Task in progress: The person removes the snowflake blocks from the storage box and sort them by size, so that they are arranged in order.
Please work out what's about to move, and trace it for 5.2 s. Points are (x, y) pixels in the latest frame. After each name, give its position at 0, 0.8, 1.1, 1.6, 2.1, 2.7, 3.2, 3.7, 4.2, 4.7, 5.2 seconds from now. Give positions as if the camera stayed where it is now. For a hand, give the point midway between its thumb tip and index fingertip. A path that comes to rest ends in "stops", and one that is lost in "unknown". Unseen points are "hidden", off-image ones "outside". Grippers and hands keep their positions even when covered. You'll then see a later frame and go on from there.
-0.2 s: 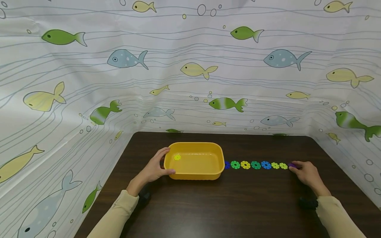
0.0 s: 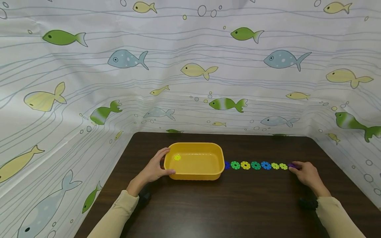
small yellow-green snowflake block: (177, 157) (177, 157) (177, 157) (177, 157) (177, 157) (177, 157) (177, 157) (177, 157) (177, 157) (181, 157) (193, 158)
right hand: (292, 166) (280, 161) (260, 159) (227, 160) (203, 160) (183, 162) (176, 164) (173, 159) (174, 164) (177, 161) (190, 161)

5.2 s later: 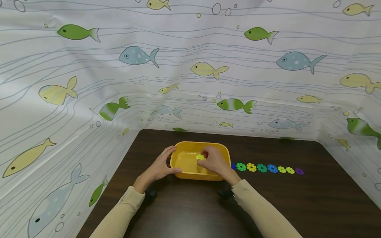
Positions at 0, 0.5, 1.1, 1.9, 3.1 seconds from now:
small yellow-green snowflake block: (200, 157) (218, 157) (249, 160) (298, 166) (308, 171)
right hand: (196, 161) (215, 160) (247, 163) (298, 169) (313, 169)

